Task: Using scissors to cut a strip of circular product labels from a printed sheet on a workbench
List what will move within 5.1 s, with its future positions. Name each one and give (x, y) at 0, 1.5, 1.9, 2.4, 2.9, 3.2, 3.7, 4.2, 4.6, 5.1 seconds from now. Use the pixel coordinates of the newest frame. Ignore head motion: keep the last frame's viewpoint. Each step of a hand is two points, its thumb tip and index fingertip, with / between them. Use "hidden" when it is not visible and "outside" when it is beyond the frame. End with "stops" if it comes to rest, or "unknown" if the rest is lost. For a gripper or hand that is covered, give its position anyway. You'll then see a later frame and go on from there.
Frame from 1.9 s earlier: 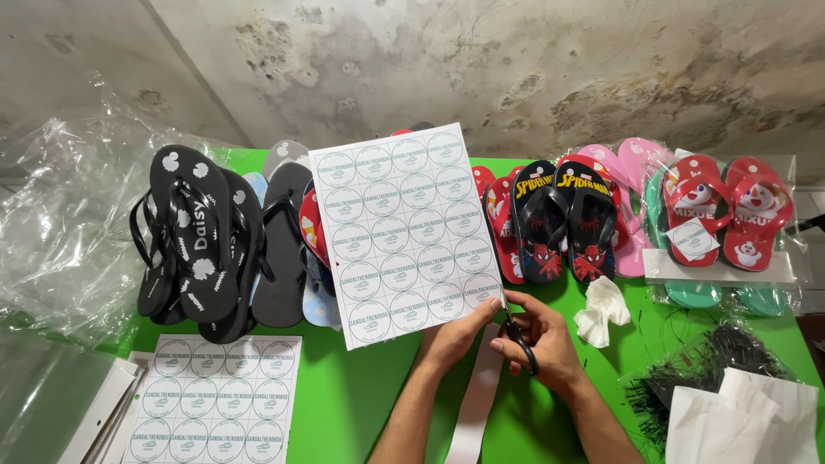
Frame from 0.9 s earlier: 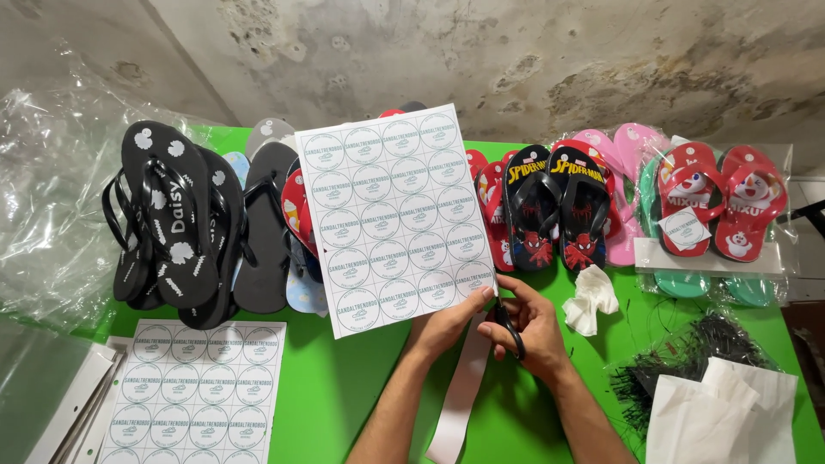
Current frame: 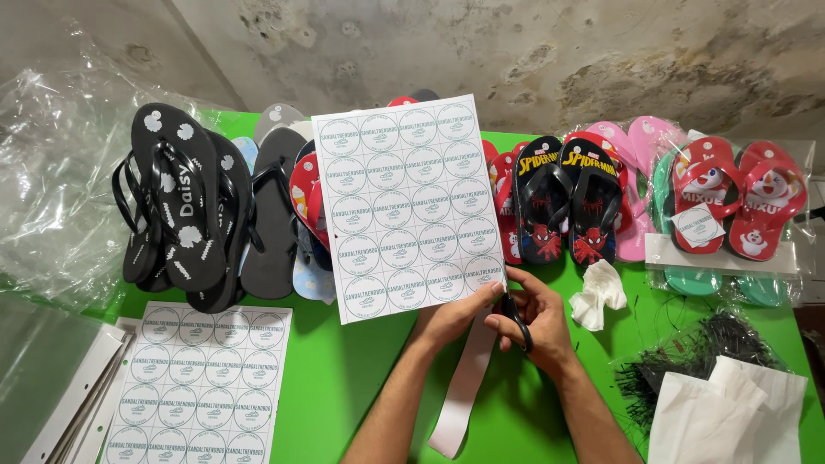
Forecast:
white sheet of circular labels: (409, 208) (410, 208) (412, 212) (416, 210) (415, 210) (415, 209) (415, 209) (416, 210) (432, 202) (409, 202)
black-handled scissors: (508, 299) (509, 300) (508, 299) (511, 300) (510, 300) (511, 299) (509, 297) (508, 296) (527, 288) (508, 248)
left hand: (510, 282)/(507, 285) (513, 283)/(516, 285) (509, 284)/(515, 283) (513, 293)/(523, 287) (514, 293)/(525, 289) (510, 291)/(519, 285) (516, 282)/(515, 287) (527, 269)/(509, 280) (500, 294)/(502, 302) (567, 446)/(614, 437)
right hand: (488, 320)/(497, 270) (486, 319)/(499, 266) (485, 317)/(499, 265) (488, 318)/(500, 263) (487, 318)/(500, 262) (486, 317)/(500, 263) (485, 315)/(499, 262) (487, 314)/(499, 262) (501, 302)/(508, 249) (486, 272)/(485, 216)

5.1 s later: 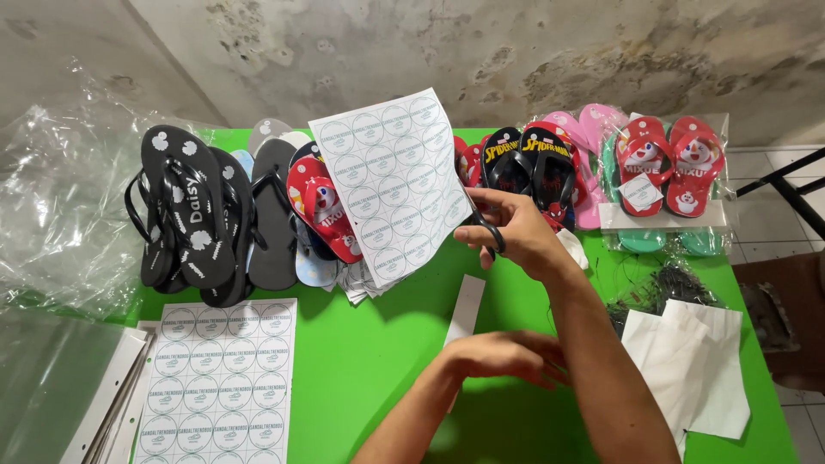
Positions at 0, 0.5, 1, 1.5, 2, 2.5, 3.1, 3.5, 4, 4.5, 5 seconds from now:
white sheet of circular labels: (391, 187) (397, 183) (404, 186) (392, 184) (385, 183) (381, 183) (369, 188) stops
black-handled scissors: (474, 217) (489, 212) (491, 238) (473, 257) (475, 254) (469, 252) (469, 244) (465, 253) (469, 256) (464, 257) (461, 260)
left hand: (540, 376)/(578, 366) (527, 368)/(566, 362) (468, 275)/(478, 240) (451, 247)/(446, 236) (448, 241)/(443, 242) (450, 235)/(431, 225) (443, 233)/(409, 220) (445, 235)/(412, 221) (448, 234)/(417, 221) stops
right hand: (457, 236)/(454, 194) (469, 228)/(469, 185) (466, 244)/(477, 203) (451, 266)/(462, 222) (455, 265)/(461, 224) (451, 269)/(459, 226) (456, 267)/(454, 227) (449, 267)/(453, 226) (451, 270)/(454, 228) (447, 271)/(452, 230) (443, 272)/(449, 231)

